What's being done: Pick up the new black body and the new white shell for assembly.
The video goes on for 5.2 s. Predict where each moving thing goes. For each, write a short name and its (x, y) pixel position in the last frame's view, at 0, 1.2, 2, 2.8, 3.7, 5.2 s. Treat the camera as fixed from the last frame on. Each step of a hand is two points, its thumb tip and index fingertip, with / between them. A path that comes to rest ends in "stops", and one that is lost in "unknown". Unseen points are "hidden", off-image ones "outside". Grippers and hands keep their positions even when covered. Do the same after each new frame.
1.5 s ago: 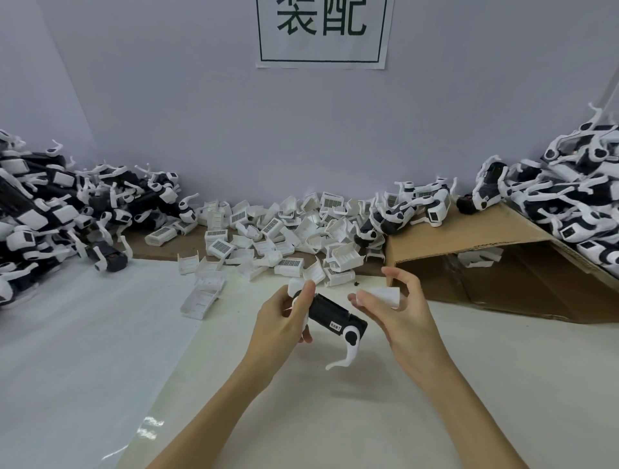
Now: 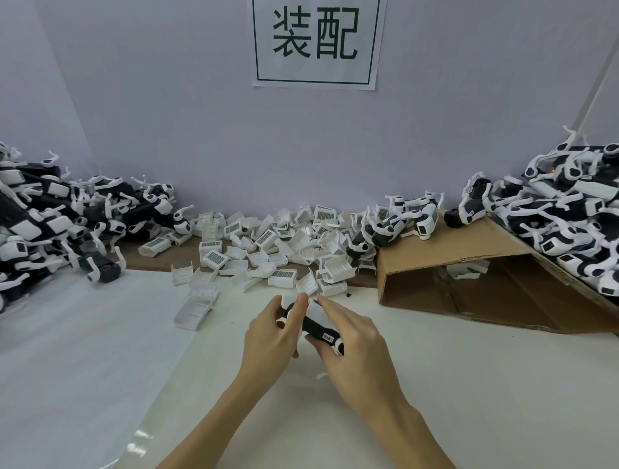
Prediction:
black toy robot dog body with white legs: (317, 329) (314, 325) (311, 327) (322, 307) (329, 332) (327, 315)
white plastic shell with grille: (318, 313) (318, 311) (314, 313) (326, 314) (336, 323) (333, 309)
left hand: (304, 296)/(288, 322) (306, 289)/(285, 326) (305, 288)/(286, 328) (310, 304)/(304, 277) (332, 328)/(313, 304) (320, 313)/(316, 288)
right hand: (308, 341)/(319, 296) (310, 336)/(319, 295) (308, 335)/(313, 299) (339, 323)/(336, 310) (350, 314)/(334, 304) (328, 322)/(334, 301)

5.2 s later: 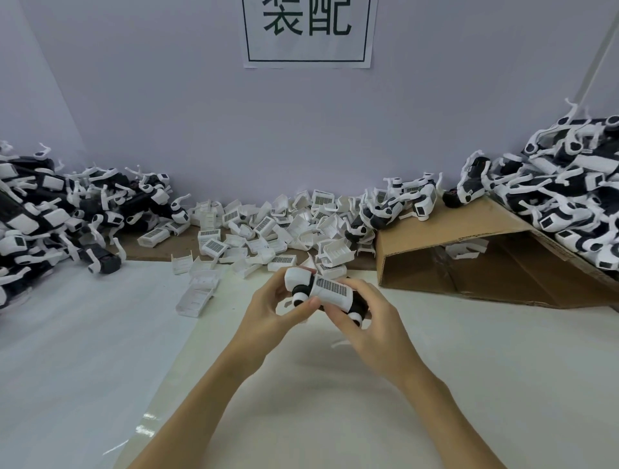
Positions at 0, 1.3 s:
black toy robot dog body with white legs: (326, 297) (322, 310)
left hand: (319, 295)/(315, 271) (321, 300)/(309, 297)
right hand: (327, 304)/(333, 283) (319, 325)/(327, 284)

